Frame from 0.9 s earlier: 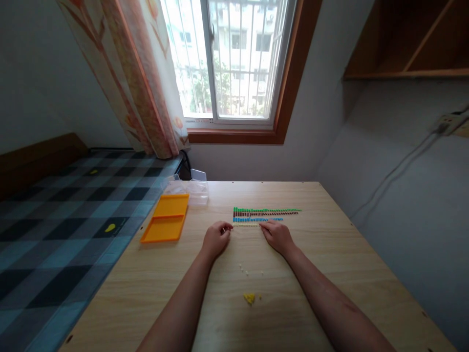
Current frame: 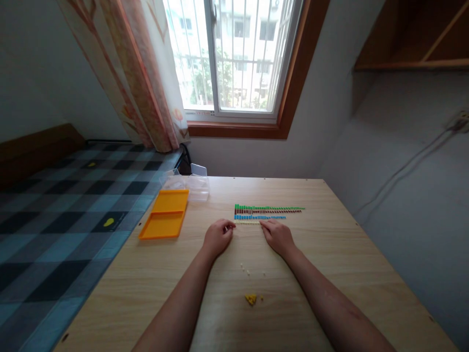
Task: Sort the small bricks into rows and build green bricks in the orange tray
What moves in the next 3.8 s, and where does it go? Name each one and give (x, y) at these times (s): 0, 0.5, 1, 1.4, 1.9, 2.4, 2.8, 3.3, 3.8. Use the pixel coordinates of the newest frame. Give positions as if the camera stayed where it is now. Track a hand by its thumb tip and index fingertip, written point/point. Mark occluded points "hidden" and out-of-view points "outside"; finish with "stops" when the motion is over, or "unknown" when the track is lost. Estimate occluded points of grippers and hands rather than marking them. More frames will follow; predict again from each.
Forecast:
small white brick: (248, 272) (248, 272) (248, 272) (248, 272) (249, 273) (248, 270) (251, 272) (253, 253) (249, 273)
left hand: (229, 230)/(235, 229) (230, 231)/(236, 230) (241, 265)/(246, 265) (241, 266)/(246, 268) (243, 252)/(245, 256) (243, 250)/(245, 254) (242, 250)/(245, 254) (248, 246)/(251, 248) (247, 245)/(249, 248)
right hand: (263, 226)/(259, 223) (265, 226)/(259, 222) (259, 251)/(256, 253) (259, 256)/(256, 260) (256, 272)/(250, 278) (255, 271)/(250, 276) (257, 271)/(252, 277) (260, 256)/(254, 256) (255, 271)/(251, 278)

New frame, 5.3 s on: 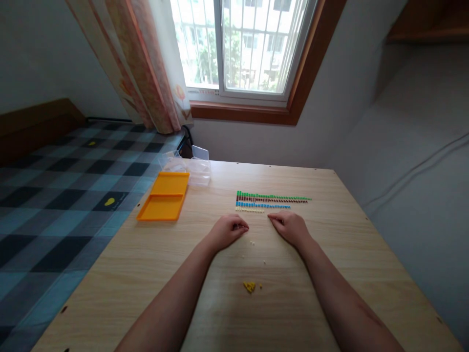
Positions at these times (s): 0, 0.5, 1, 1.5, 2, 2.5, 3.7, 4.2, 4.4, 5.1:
small white brick: (252, 243) (252, 243) (252, 243) (253, 244) (266, 226) (269, 212) (267, 212) (267, 212) (267, 212) hidden
small white brick: (254, 246) (254, 246) (254, 246) (254, 246) (254, 246) (254, 246) (251, 242) (274, 217) (272, 214) (269, 210)
right hand: (272, 220)/(267, 219) (271, 214)/(267, 211) (271, 215)/(266, 212) (258, 245)/(255, 246) (268, 227)/(266, 229) (271, 212)/(268, 212) (255, 242)/(251, 245) (276, 217)/(273, 218) (276, 213)/(273, 214) (272, 212)/(269, 212)

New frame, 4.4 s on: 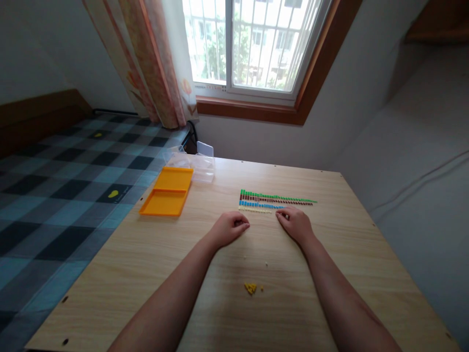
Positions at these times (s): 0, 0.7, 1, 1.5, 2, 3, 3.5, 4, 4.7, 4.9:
small white brick: (266, 264) (266, 264) (266, 264) (267, 263) (269, 256) (280, 235) (279, 234) (276, 213) stops
right hand: (279, 214)/(276, 214) (275, 212)/(272, 212) (276, 219)/(271, 218) (273, 264)/(266, 265) (269, 259)/(269, 259) (285, 235)/(280, 240) (281, 235)/(278, 238) (278, 212)/(275, 214) stops

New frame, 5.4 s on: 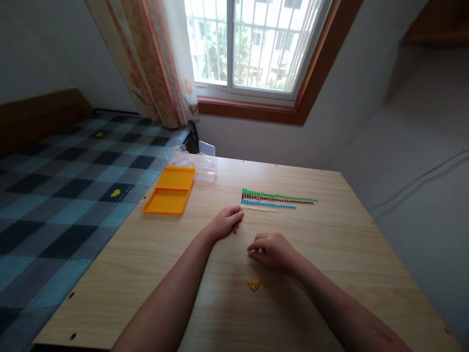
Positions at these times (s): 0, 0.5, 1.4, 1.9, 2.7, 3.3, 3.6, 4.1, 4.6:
small white brick: (248, 254) (262, 232) (278, 211) stops
small yellow brick: hidden hidden hidden hidden hidden hidden (253, 282) (248, 267) (247, 265)
left hand: (246, 215)/(239, 222) (245, 215)/(239, 221) (244, 213)/(236, 222) (243, 210)/(234, 221) (240, 210)/(232, 220) (246, 278)/(251, 275) (249, 286)/(255, 284) (247, 269)/(251, 267) (245, 267)/(249, 268)
right hand: (252, 253)/(248, 254) (259, 235)/(262, 240) (280, 211)/(277, 211) (280, 210)/(277, 210) (285, 224)/(281, 217) (285, 255)/(281, 239) (285, 256)/(280, 240) (287, 253)/(281, 245) (288, 251)/(281, 245)

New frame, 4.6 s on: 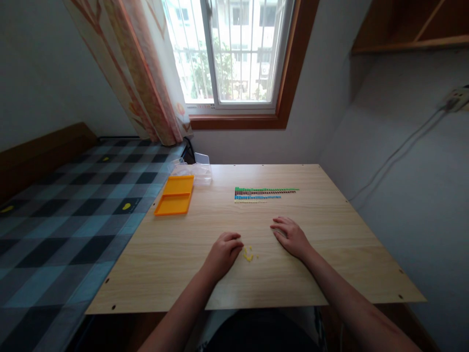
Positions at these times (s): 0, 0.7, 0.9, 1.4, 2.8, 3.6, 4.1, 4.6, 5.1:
small yellow brick: (243, 245) (243, 243) (241, 244) (239, 221) (235, 209) stops
left hand: (241, 247)/(244, 248) (241, 244)/(245, 243) (241, 244)/(243, 246) (236, 221)/(237, 227) (232, 210)/(237, 211) (230, 210)/(234, 211) (231, 209)/(236, 208) (230, 210)/(236, 208) (226, 206)/(234, 203)
right hand: (275, 232)/(270, 229) (265, 250)/(255, 249) (258, 252)/(251, 251) (253, 214)/(251, 217) (255, 212)/(253, 216) (255, 212)/(253, 216) (255, 212)/(253, 217) (252, 225)/(249, 229) (250, 255)/(246, 261)

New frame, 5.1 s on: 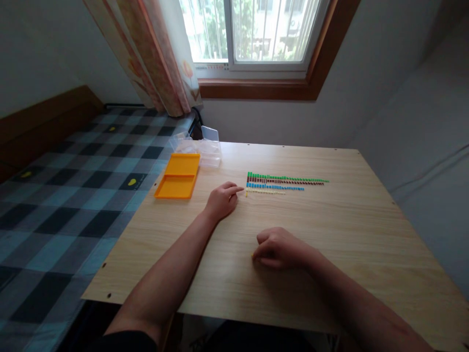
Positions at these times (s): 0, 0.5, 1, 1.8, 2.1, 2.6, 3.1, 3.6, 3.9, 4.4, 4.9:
small yellow brick: (254, 258) (265, 215) (264, 217) (253, 226) (252, 217) (245, 202) (254, 202) (248, 196) stops
bunch of small yellow bricks: (258, 261) (259, 261) (257, 260) (241, 218) (237, 207) (236, 201) stops
left hand: (235, 194)/(244, 191) (258, 262)/(247, 254) (253, 260)/(248, 252) (240, 218)/(242, 222) (238, 205)/(240, 207) (237, 200)/(239, 202) stops
right hand: (260, 258)/(255, 264) (268, 217)/(264, 218) (268, 218)/(264, 219) (256, 229)/(253, 228) (255, 221)/(255, 222) (251, 206)/(250, 207) (259, 203)/(255, 204) (251, 196)/(249, 198) (252, 198)/(249, 199) (250, 198)/(247, 201) (251, 198)/(245, 197)

